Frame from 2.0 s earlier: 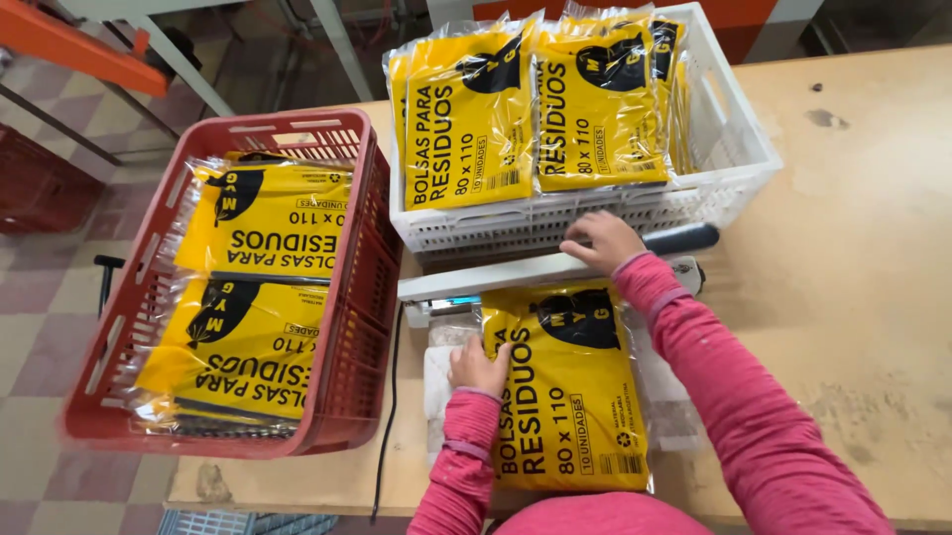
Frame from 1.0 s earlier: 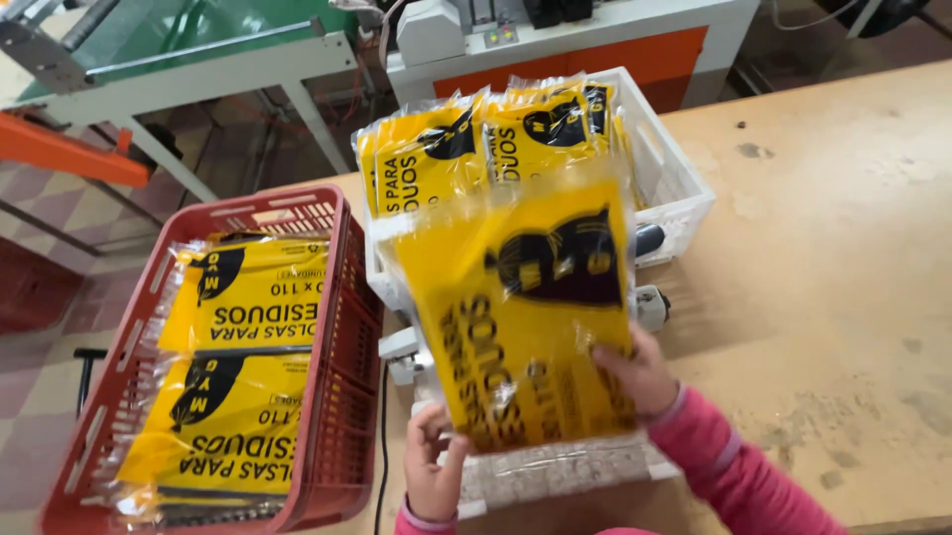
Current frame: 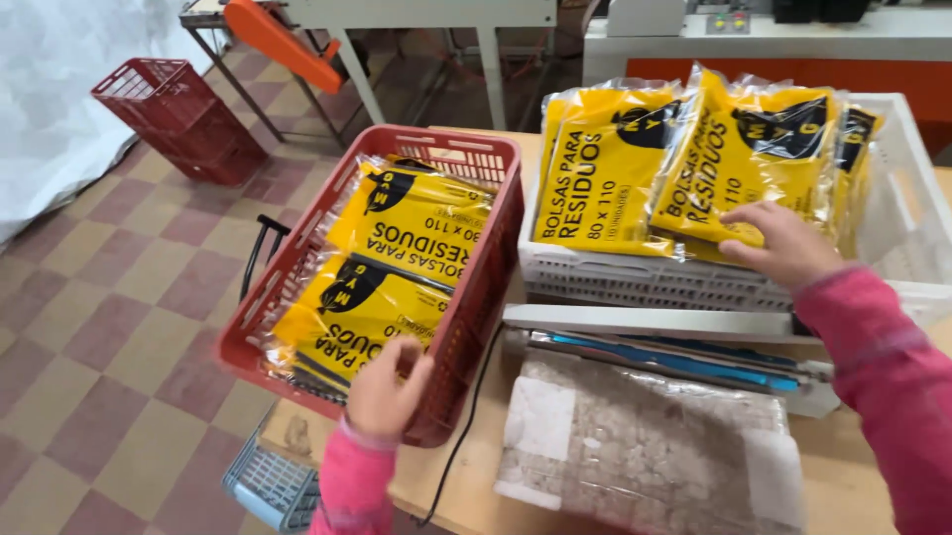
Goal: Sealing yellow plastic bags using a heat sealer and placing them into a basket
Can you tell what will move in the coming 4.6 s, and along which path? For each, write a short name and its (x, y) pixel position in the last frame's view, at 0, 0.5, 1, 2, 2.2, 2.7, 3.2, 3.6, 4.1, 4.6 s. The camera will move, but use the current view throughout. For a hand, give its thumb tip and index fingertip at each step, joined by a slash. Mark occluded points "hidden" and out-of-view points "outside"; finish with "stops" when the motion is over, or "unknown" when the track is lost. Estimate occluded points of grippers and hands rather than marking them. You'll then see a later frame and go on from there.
yellow pack of garbage bags: (751, 163) (774, 180) stops
yellow pack of garbage bags: (416, 220) (427, 218) (424, 206) (662, 485) (656, 481) (648, 472) (655, 473) stops
left hand: (427, 359)/(418, 347) (393, 250)/(387, 261) (398, 201)/(395, 205) (599, 413)/(581, 400) (589, 369)/(577, 368) (576, 353)/(567, 356) (578, 354)/(570, 358) (574, 357)/(564, 357) (569, 361)/(568, 358) (574, 355)/(565, 352)
right hand: (723, 247)/(722, 223) (696, 485)/(676, 468) (678, 527)/(666, 523) (698, 447)/(736, 426) (719, 400)/(732, 394) (736, 382)/(735, 384) (737, 383)/(734, 376) (735, 383)/(734, 376) (750, 376)/(754, 375) (692, 322)/(720, 346)

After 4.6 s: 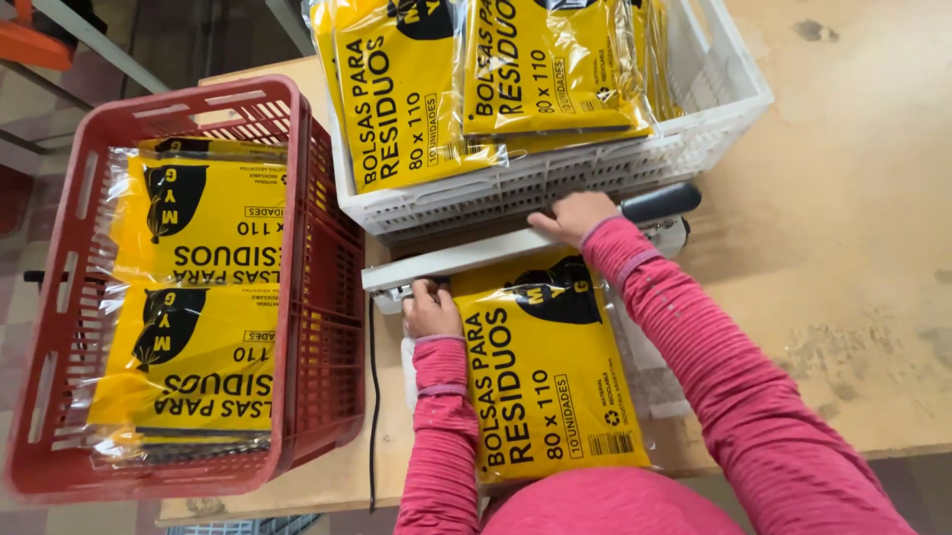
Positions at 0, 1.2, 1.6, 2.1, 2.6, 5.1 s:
heat sealer with lever arm: (528, 247) (522, 256) (521, 256) (523, 255) (552, 275) (552, 275)
yellow pack of garbage bags: (547, 364) (544, 370) (547, 375) (542, 365) (544, 356) (865, 348)
yellow pack of garbage bags: (189, 360) (189, 360) (189, 360) (189, 360) (189, 360) (208, 340)
left hand: (443, 290)/(434, 291) (487, 324)/(453, 324) (490, 327)/(457, 328) (486, 323)/(454, 321) (492, 355)/(481, 348) (123, 314)/(82, 321)
right hand: (529, 220)/(564, 229) (528, 234)/(547, 230) (525, 235)/(546, 227) (530, 224)/(553, 227) (605, 328)/(627, 274) (740, 315)/(737, 318)

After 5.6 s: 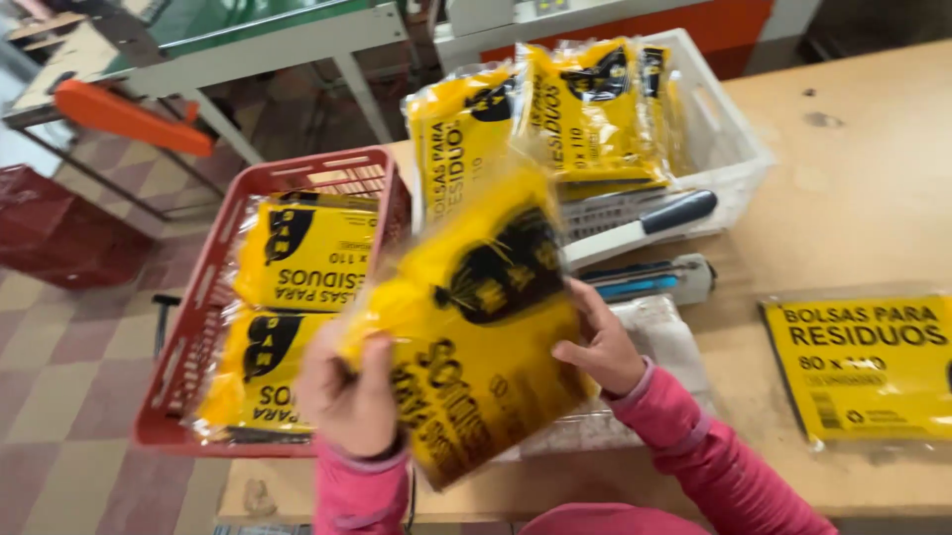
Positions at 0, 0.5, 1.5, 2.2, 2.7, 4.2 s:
heat sealer with lever arm: (610, 256) (610, 256) (610, 256) (610, 256) (561, 280) (561, 284)
yellow pack of garbage bags: (469, 327) (583, 401) (589, 395) (590, 396) (587, 396) (582, 392)
left hand: (386, 337)/(354, 328) (495, 313)/(489, 316) (496, 331)/(495, 324) (493, 329)/(492, 324) (493, 326)/(487, 323) (530, 350)/(503, 353)
right hand: (556, 346)/(565, 276) (614, 342)/(632, 330) (631, 296)/(628, 289) (589, 244)/(581, 243) (563, 262)/(587, 267) (560, 266)/(582, 266)

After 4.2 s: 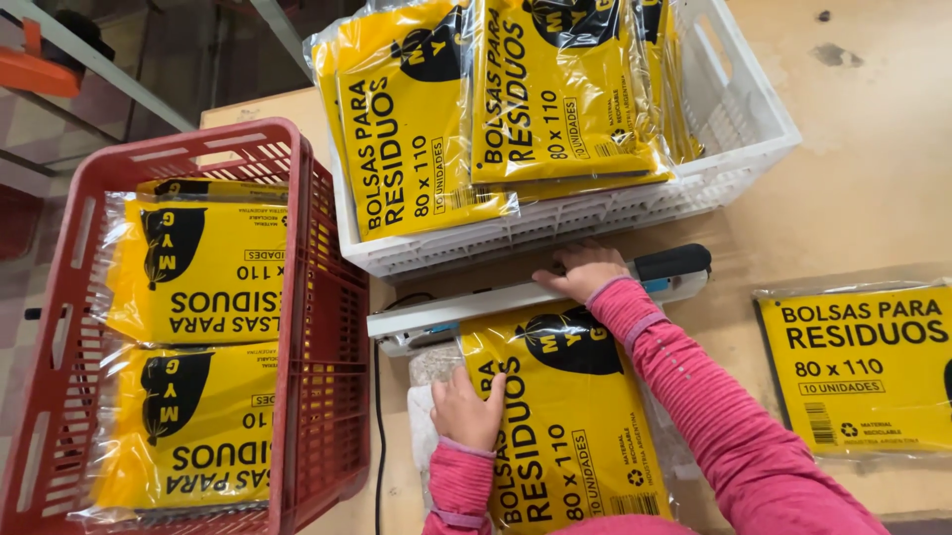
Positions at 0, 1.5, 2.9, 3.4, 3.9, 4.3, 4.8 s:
yellow pack of garbage bags: (562, 419) (889, 377) (897, 382) stops
yellow pack of garbage bags: (189, 427) (189, 427) (189, 427) (189, 427) (189, 427) (196, 453) outside
left hand: (501, 374)/(470, 374) (708, 387)/(703, 346) (746, 524)/(766, 498) (197, 400)/(195, 386) (206, 373)/(215, 352) (146, 365)/(142, 381) outside
right hand: (533, 275)/(558, 264) outside/(947, 415) (906, 379)/(900, 411) unknown

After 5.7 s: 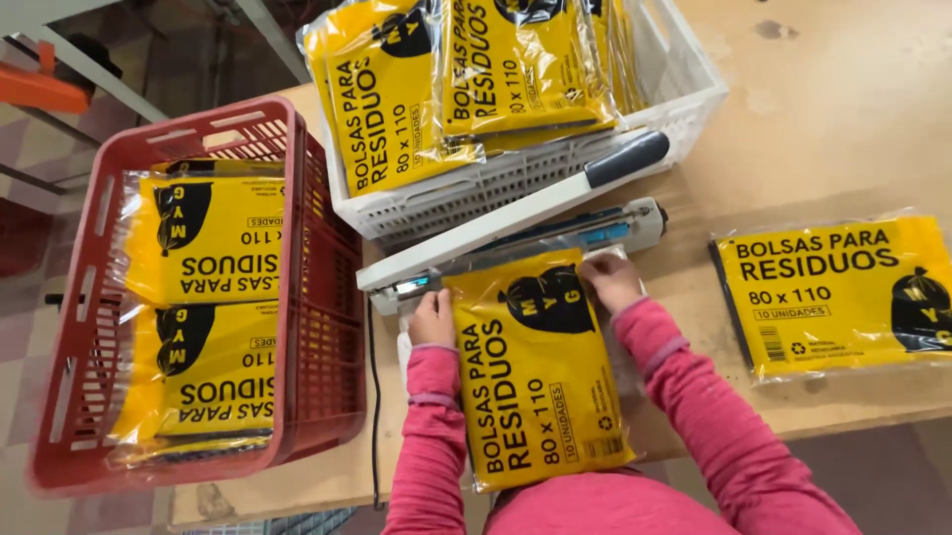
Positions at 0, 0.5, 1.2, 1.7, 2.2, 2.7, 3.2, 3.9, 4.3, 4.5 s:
heat sealer with lever arm: (513, 227) (513, 227) (513, 227) (507, 247) (508, 250) (509, 252) (507, 251) (508, 243) (510, 226) (510, 226)
yellow pack of garbage bags: (535, 372) (540, 361) (539, 352) (537, 359) (533, 359) (532, 358) (530, 359) (534, 353) (537, 354) (570, 345)
left hand: (446, 290)/(446, 297) (442, 284)/(431, 292) (440, 288)/(428, 297) (438, 290)/(429, 299) (471, 317)/(440, 319) (480, 316)/(451, 330) (481, 319)/(451, 330) (477, 319)/(457, 322) (482, 335)/(470, 330) (514, 345)/(504, 337)
right hand: (573, 269)/(580, 264) (582, 251)/(578, 248) (565, 239)/(564, 232) (512, 221)/(546, 231) (515, 233)/(537, 228) (517, 233)/(535, 225) (515, 233)/(535, 228) (511, 218)/(531, 205) (566, 256)/(581, 212) (619, 320)/(619, 305)

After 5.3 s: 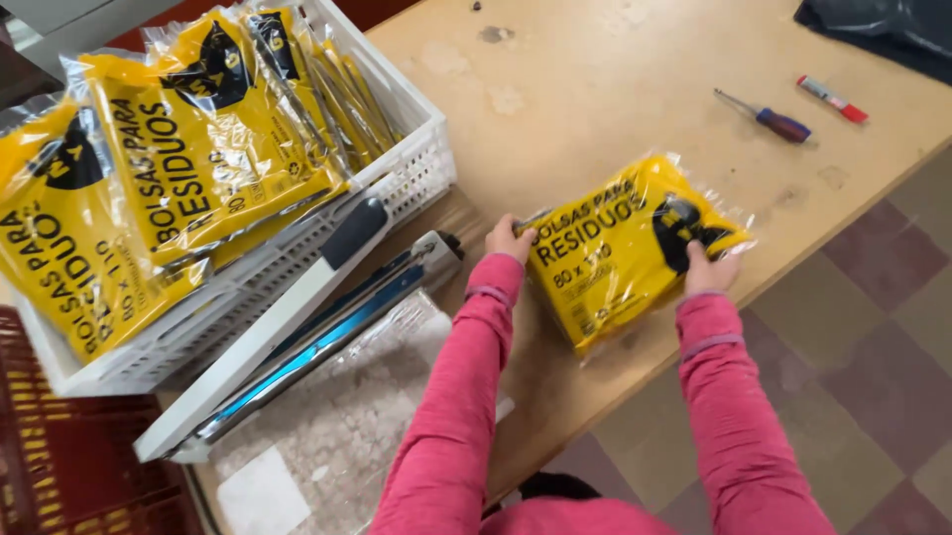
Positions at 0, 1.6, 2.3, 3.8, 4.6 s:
heat sealer with lever arm: (283, 339) (283, 339) (283, 339) (283, 339) (336, 338)
yellow pack of garbage bags: (628, 250) (591, 261) stops
yellow pack of garbage bags: hidden outside outside (400, 439) (390, 454)
left hand: (534, 230)/(520, 224) outside outside (292, 403)/(290, 414) (285, 407)/(281, 414)
right hand: (687, 233)/(727, 229) (528, 315)/(530, 309) (252, 517)/(247, 400) (405, 291)/(412, 291) (331, 315)/(360, 294)

